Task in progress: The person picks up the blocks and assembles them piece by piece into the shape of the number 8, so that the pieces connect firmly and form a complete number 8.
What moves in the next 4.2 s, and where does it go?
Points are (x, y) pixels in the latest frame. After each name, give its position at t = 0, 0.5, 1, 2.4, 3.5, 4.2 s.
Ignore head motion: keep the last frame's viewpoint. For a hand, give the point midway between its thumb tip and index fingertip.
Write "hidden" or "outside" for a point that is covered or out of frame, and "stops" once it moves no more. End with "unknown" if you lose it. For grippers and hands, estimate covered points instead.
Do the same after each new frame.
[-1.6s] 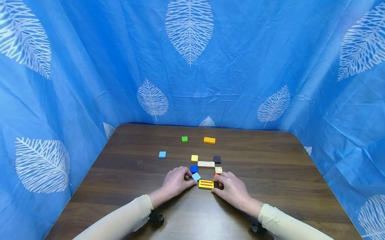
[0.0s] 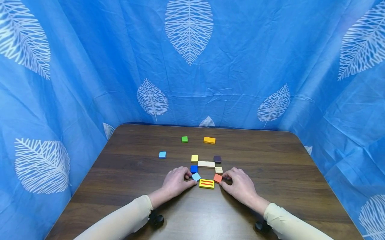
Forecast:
left hand: (195, 181) (195, 182) (194, 181) (194, 181) (192, 161) (194, 158)
right hand: (223, 182) (223, 183) (223, 182) (224, 181) (225, 167) (219, 147)

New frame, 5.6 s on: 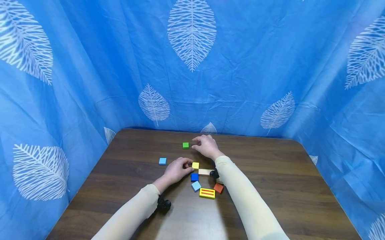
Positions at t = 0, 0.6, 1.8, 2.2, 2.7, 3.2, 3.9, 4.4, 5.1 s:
green square block: (186, 145) (186, 145) (185, 145) (185, 145) (188, 143) (201, 142) (217, 156) (218, 159) (217, 160)
right hand: (193, 144) (190, 145) (188, 145) (188, 146) (192, 143) (205, 142) (221, 156) (222, 159) (221, 160)

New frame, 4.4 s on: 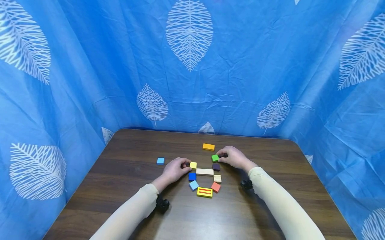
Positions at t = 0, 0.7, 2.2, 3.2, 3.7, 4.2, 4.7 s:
left hand: (192, 166) (192, 166) (192, 166) (159, 155) (158, 160) stops

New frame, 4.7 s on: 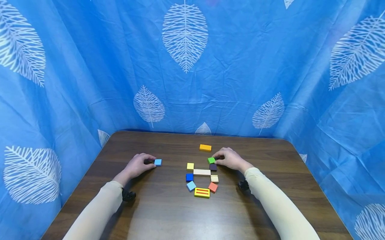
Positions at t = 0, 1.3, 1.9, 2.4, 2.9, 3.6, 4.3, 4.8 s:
light blue square block: (158, 162) (190, 157) (193, 159) stops
left hand: (156, 163) (189, 157) (193, 158) stops

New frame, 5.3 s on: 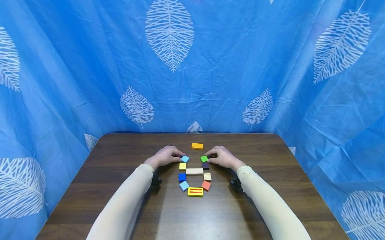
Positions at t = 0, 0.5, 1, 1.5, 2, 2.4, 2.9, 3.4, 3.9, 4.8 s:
orange rectangular block: (197, 146) (197, 146) (197, 146) (197, 146) (197, 146) (197, 146) (197, 146) (197, 146) (195, 149) (194, 153)
right hand: (208, 159) (208, 159) (209, 158) (210, 152) (206, 147) (203, 147) (203, 147) (203, 147) (201, 149) (199, 153)

